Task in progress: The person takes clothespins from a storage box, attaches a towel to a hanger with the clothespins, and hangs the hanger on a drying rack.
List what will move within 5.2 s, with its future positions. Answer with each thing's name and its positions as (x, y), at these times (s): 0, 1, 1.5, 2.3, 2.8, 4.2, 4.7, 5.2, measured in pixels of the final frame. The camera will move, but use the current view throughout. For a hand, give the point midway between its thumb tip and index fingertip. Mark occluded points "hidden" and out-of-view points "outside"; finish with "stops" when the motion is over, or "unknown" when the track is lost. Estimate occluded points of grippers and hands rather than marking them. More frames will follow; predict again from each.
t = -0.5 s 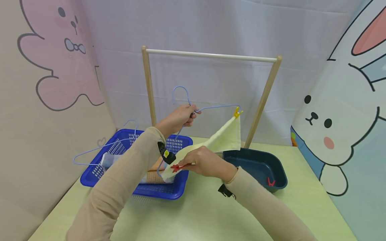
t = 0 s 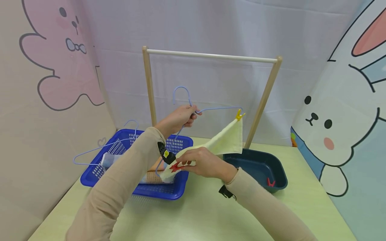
blue wire hanger: (200, 112) (201, 113) (201, 112) (200, 114) (200, 117) (207, 120) (213, 110) (218, 98)
pale yellow towel: (216, 144) (217, 147) (217, 145) (204, 152) (205, 153) (208, 156) (209, 151) (211, 145)
yellow clothespin: (239, 115) (242, 120) (241, 118) (242, 125) hidden hidden hidden (256, 138)
red clothespin: (175, 167) (173, 166) (172, 164) hidden hidden (167, 147) (168, 135) (171, 122)
left hand: (198, 110) (201, 112) (200, 111) (200, 112) (199, 117) (203, 123) (199, 116) (199, 104)
right hand: (178, 168) (176, 163) (183, 160) (208, 145) (225, 131) (230, 130) (236, 121) (241, 113)

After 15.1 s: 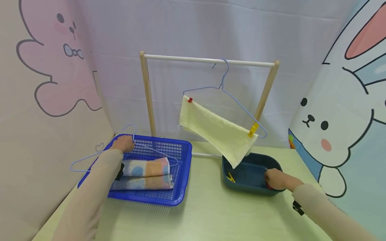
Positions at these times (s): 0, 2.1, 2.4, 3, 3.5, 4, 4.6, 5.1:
blue wire hanger: (134, 143) (137, 134) (137, 134) (138, 129) (137, 127) (137, 124) (138, 118) (142, 112)
colorful dotted towel: (140, 174) (140, 174) (140, 174) (140, 174) (140, 174) (141, 170) (144, 167) (148, 163)
left hand: (131, 142) (134, 134) (135, 132) (137, 129) (137, 126) (137, 123) (139, 117) (142, 111)

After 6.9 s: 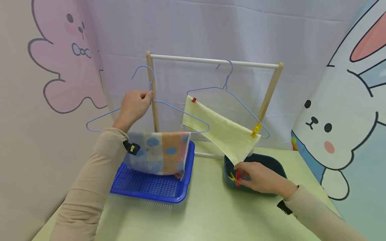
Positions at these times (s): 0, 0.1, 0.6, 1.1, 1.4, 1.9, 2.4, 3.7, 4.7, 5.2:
blue wire hanger: (150, 100) (151, 101) (153, 104) (152, 106) stops
red clothespin: (238, 177) (235, 174) (225, 162) (218, 155) (212, 150) (205, 143) (199, 139) (193, 137) (190, 138) (189, 139)
left hand: (150, 99) (150, 100) (151, 104) (151, 106) stops
right hand: (236, 178) (234, 175) (224, 165) (215, 156) (210, 152) (204, 144) (199, 140) (191, 139) (188, 139) (187, 139)

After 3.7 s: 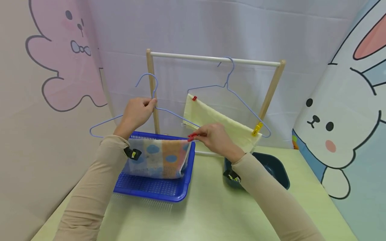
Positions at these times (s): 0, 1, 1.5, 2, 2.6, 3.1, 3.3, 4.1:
right hand: (191, 138) (188, 138) (187, 139) (187, 139) (187, 138) (190, 135) (196, 139) (217, 157)

